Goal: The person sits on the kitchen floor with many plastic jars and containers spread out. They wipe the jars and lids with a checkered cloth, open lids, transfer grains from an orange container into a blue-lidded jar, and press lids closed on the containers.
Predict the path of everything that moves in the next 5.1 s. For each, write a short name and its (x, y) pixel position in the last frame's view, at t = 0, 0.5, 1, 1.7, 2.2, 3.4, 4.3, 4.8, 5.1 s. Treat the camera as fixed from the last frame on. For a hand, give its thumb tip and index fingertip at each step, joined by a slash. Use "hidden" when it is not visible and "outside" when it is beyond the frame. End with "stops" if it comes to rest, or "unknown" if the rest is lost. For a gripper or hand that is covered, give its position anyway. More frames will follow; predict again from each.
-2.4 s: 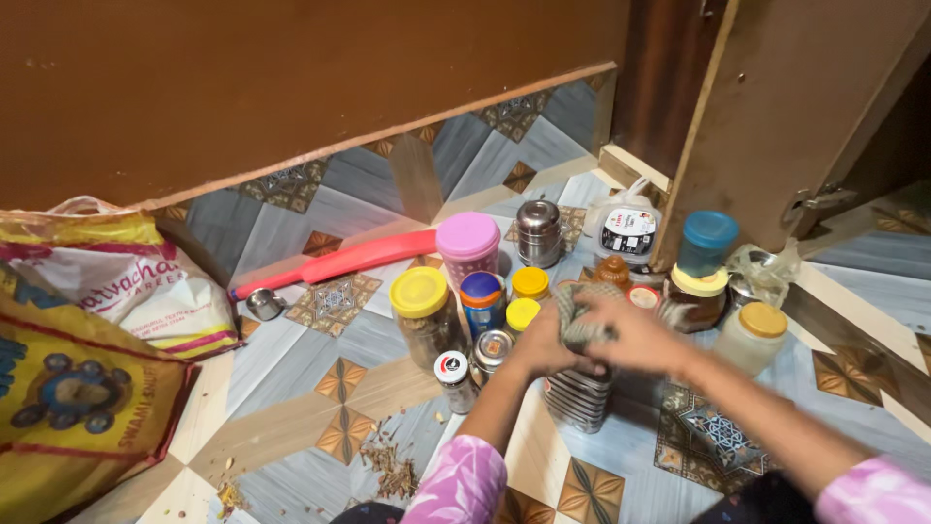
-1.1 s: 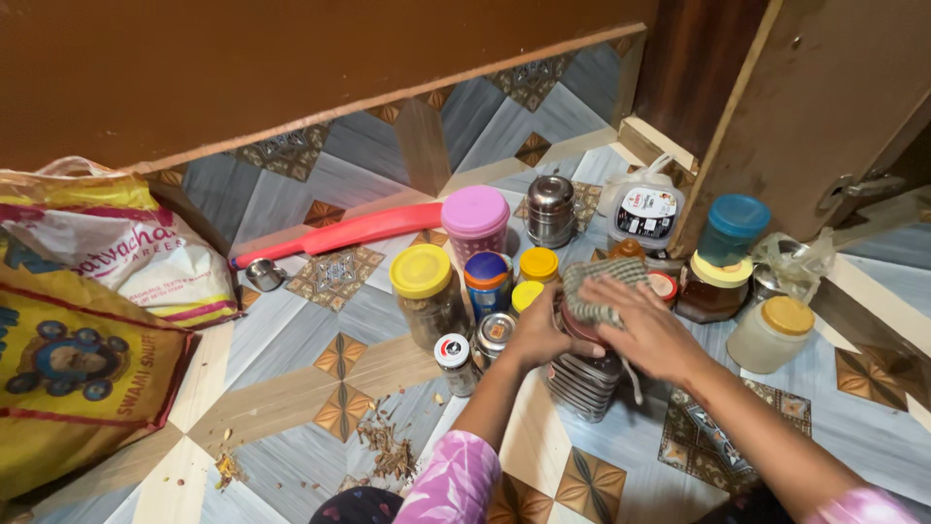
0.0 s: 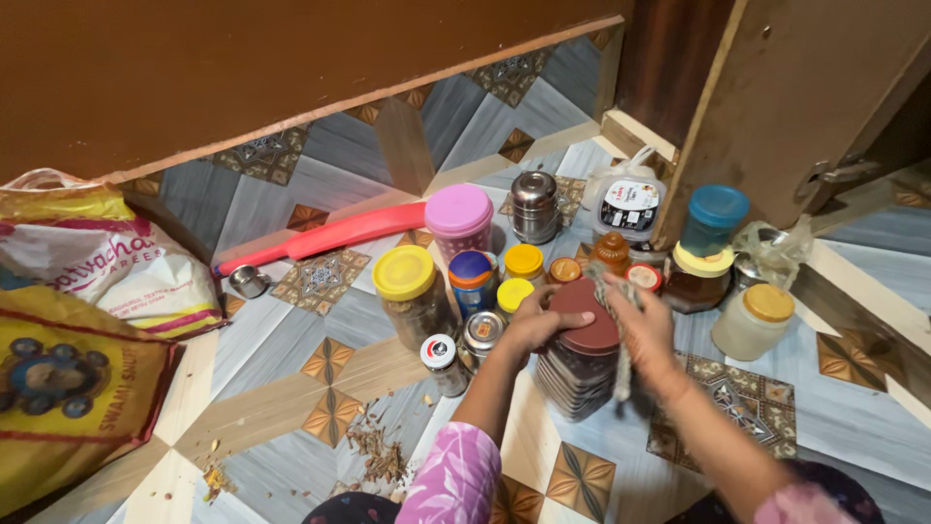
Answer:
large ribbed jar with maroon lid: (580, 358) (590, 363) (571, 367) (576, 365) (581, 376) (529, 370) (515, 374) (520, 379) (532, 377)
checkered cloth: (620, 323) (621, 308) (594, 332) (603, 328) (594, 283) (554, 354) (543, 361) (544, 353) (558, 360)
left hand: (589, 319)/(563, 292) (590, 309)/(547, 295) (585, 301)/(520, 295) (538, 268)/(513, 285) (528, 279)/(526, 272) (521, 306)/(487, 293) (510, 311)/(483, 296) (515, 320)/(488, 301) (526, 324)/(500, 299)
right hand: (610, 292)/(604, 277) (597, 281)/(583, 288) (597, 305)/(596, 286) (598, 308)/(598, 290) (558, 327)/(548, 290) (538, 364)/(541, 341) (529, 360)/(527, 340) (532, 358)/(528, 339) (546, 331)/(547, 312)

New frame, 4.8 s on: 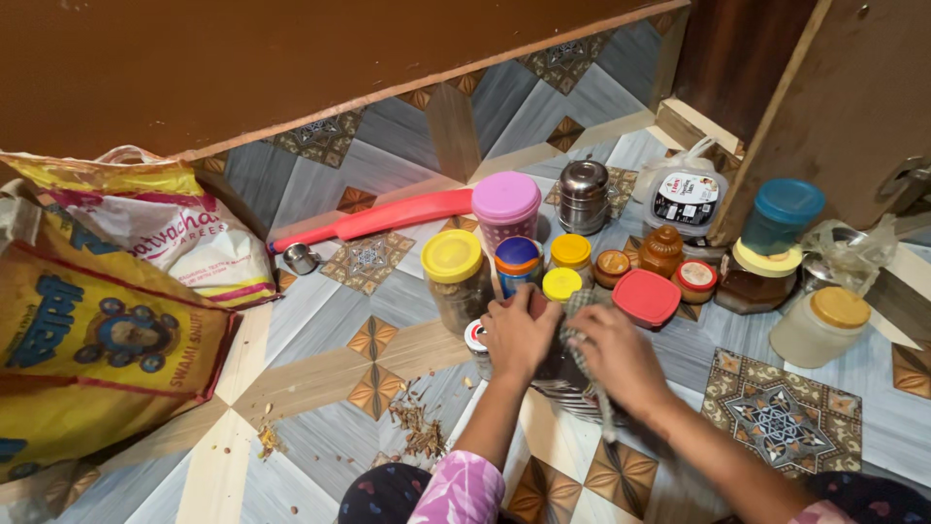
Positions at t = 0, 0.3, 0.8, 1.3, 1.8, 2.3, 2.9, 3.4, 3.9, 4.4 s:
large ribbed jar with maroon lid: (561, 367) (573, 366) (560, 342) (559, 347) (576, 344) (579, 345) (562, 344) (579, 359) (568, 370) (569, 365)
checkered cloth: (588, 342) (601, 351) (596, 368) (611, 378) (623, 394) (624, 399) (621, 380) (612, 366) (616, 405) (606, 365)
left hand: (559, 307)/(531, 288) (570, 312)/(544, 286) (548, 294)/(525, 274) (548, 294)/(522, 278) (575, 285)/(544, 262) (579, 289)/(551, 264) (554, 292)/(530, 274) (568, 323)/(553, 284) (574, 319)/(520, 301) (580, 299)/(544, 278)
right hand: (575, 346)/(571, 327) (590, 320)/(592, 302) (578, 330)/(579, 299) (585, 383)/(591, 350) (615, 383)/(627, 356) (625, 372)/(641, 355) (578, 376)/(588, 343) (600, 320)/(585, 307) (602, 359)/(600, 325) (586, 382)/(582, 351)

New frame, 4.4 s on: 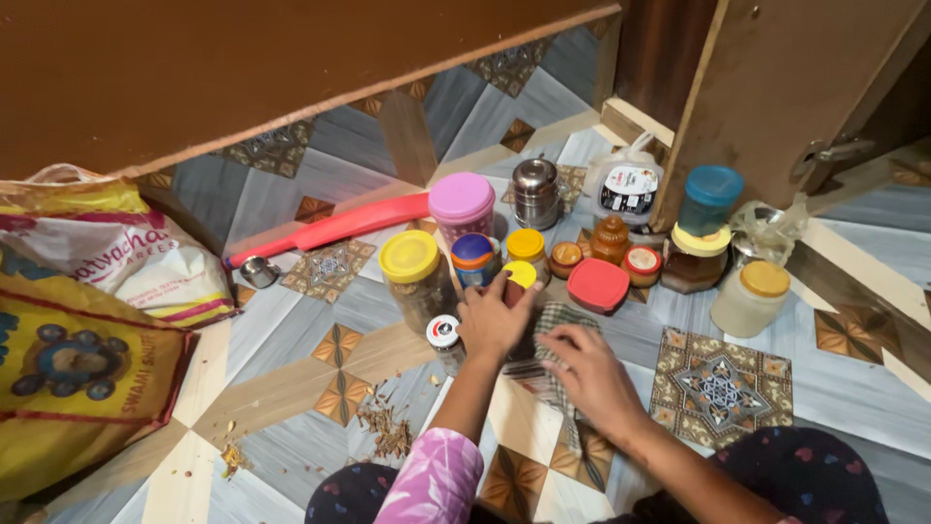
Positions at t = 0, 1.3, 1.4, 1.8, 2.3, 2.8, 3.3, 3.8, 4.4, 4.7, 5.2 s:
large ribbed jar with maroon lid: (532, 354) (548, 355) (548, 357) (552, 356) (554, 361) (548, 358) (520, 357) (545, 348) (557, 352) (539, 343) (548, 355)
checkered cloth: (564, 349) (577, 355) (582, 353) (589, 356) (591, 351) (563, 320) (565, 335) (571, 329) (585, 332) (578, 341) (587, 342)
left hand: (538, 289)/(505, 273) (542, 305)/(524, 283) (545, 307)/(526, 282) (544, 304)/(526, 280) (533, 311)/(519, 285) (535, 306)/(521, 284) (512, 294)/(496, 279) (532, 297)/(511, 278) (539, 290)/(516, 274) (517, 288)/(494, 275) (525, 301)/(502, 281)
right hand: (547, 366)/(542, 338) (553, 308)/(561, 292) (552, 309)/(559, 292) (560, 311)/(563, 292) (553, 319)/(546, 303) (548, 310)/(545, 297) (524, 354)/(522, 339) (562, 315)/(565, 300) (569, 315)/(570, 300) (566, 366)/(558, 348) (570, 331)/(569, 317)

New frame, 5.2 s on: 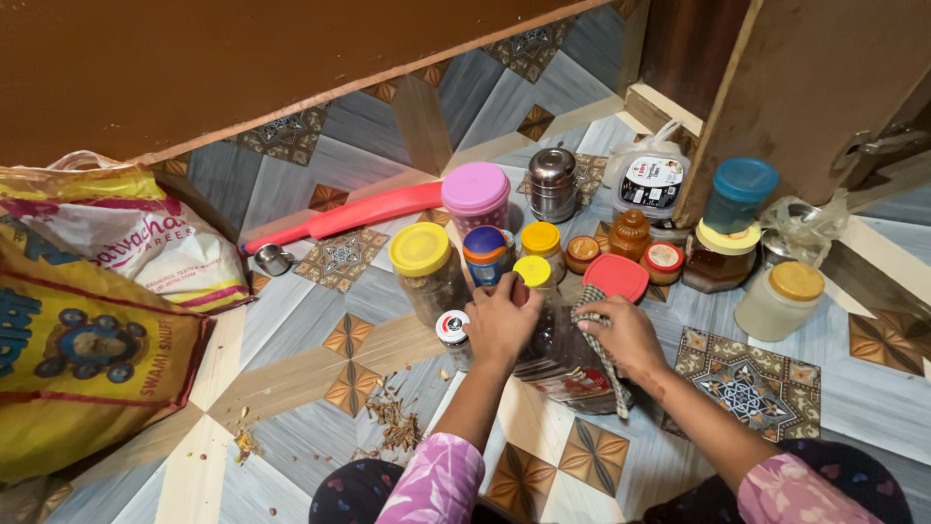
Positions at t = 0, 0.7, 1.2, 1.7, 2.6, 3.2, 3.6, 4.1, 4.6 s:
large ribbed jar with maroon lid: (560, 351) (559, 346) (584, 345) (561, 343) (557, 322) (561, 321) (563, 325) (568, 323) (570, 330)
checkered cloth: (601, 338) (607, 349) (636, 347) (626, 381) (624, 359) (633, 345) (640, 366) (630, 380) (640, 417)
left hand: (538, 295)/(513, 274) (538, 291)/(513, 271) (565, 285)/(542, 264) (537, 278)/(513, 263) (529, 272)/(506, 255) (530, 267)/(512, 248) (531, 268)/(514, 247) (535, 268)/(515, 251) (541, 277)/(516, 255)
right hand: (583, 326)/(583, 311) (586, 355)/(586, 334) (610, 324)/(609, 310) (608, 395)/(604, 376) (604, 363)/(598, 349) (613, 349)/(611, 336) (620, 367)/(616, 351) (620, 344)/(624, 335) (623, 360)/(625, 353)

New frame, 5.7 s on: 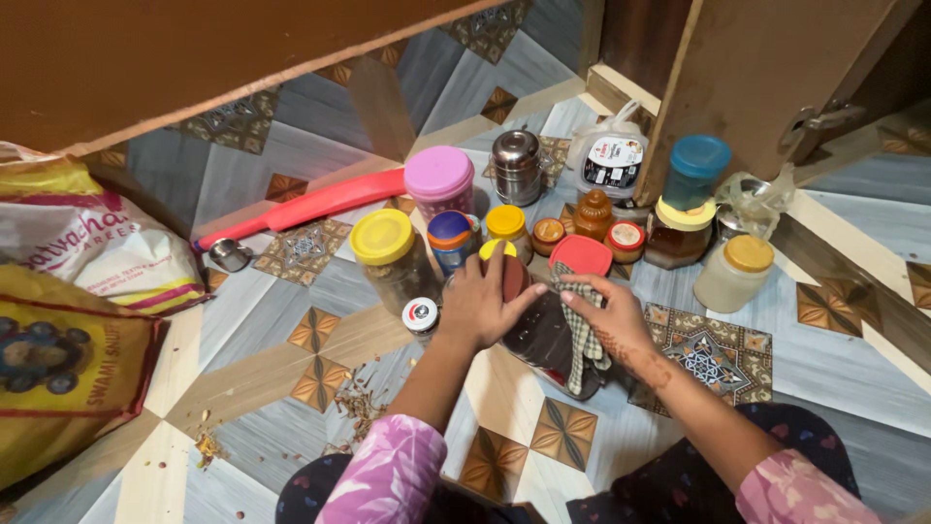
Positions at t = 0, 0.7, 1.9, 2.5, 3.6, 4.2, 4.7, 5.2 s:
large ribbed jar with maroon lid: (547, 335) (552, 351) (531, 332) (542, 337) (562, 342) (514, 323) (519, 327) (528, 323)
checkered cloth: (580, 326) (583, 319) (580, 346) (594, 367) (604, 334) (559, 334) (562, 325) (562, 313)
left hand: (542, 290)/(498, 238) (558, 313)/(534, 262) (520, 272)/(511, 256) (546, 270)/(532, 249) (579, 287)/(561, 250) (508, 265)/(487, 238) (514, 273)/(490, 245) (523, 262)/(491, 246)
right hand: (564, 297)/(562, 280) (557, 283)/(554, 266) (544, 303)/(549, 288) (559, 313)/(567, 294) (584, 291)/(587, 275) (537, 331)/(537, 315) (535, 310)/(536, 298) (544, 345)/(541, 327)

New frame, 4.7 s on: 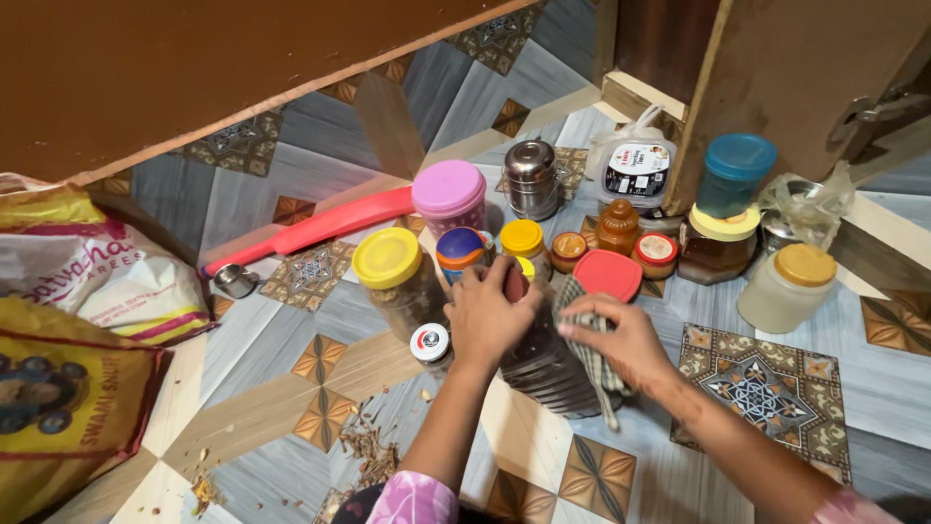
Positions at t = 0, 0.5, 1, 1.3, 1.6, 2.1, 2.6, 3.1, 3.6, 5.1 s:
large ribbed jar with maroon lid: (545, 352) (555, 348) (574, 352) (555, 339) (535, 337) (552, 342) (568, 343) (576, 337) (564, 337) (657, 377)
checkered cloth: (595, 349) (594, 336) (620, 346) (599, 331) (588, 334) (615, 349) (636, 382) (643, 420) (638, 405) (715, 374)
left hand: (538, 292)/(510, 261) (548, 279)/(511, 262) (580, 281)/(549, 246) (547, 278)/(516, 249) (503, 294)/(484, 272) (521, 296)/(495, 267) (553, 295)/(530, 258) (575, 287)/(547, 253) (532, 298)/(522, 263) (667, 349)/(639, 266)
right hand: (563, 332)/(563, 319) (576, 373)/(571, 352) (604, 316)/(599, 300) (580, 318)/(575, 303) (573, 367)/(565, 349) (592, 354)/(588, 339) (611, 376)/(608, 360) (623, 378)/(620, 365) (613, 373)/(612, 360) (699, 346)/(716, 316)

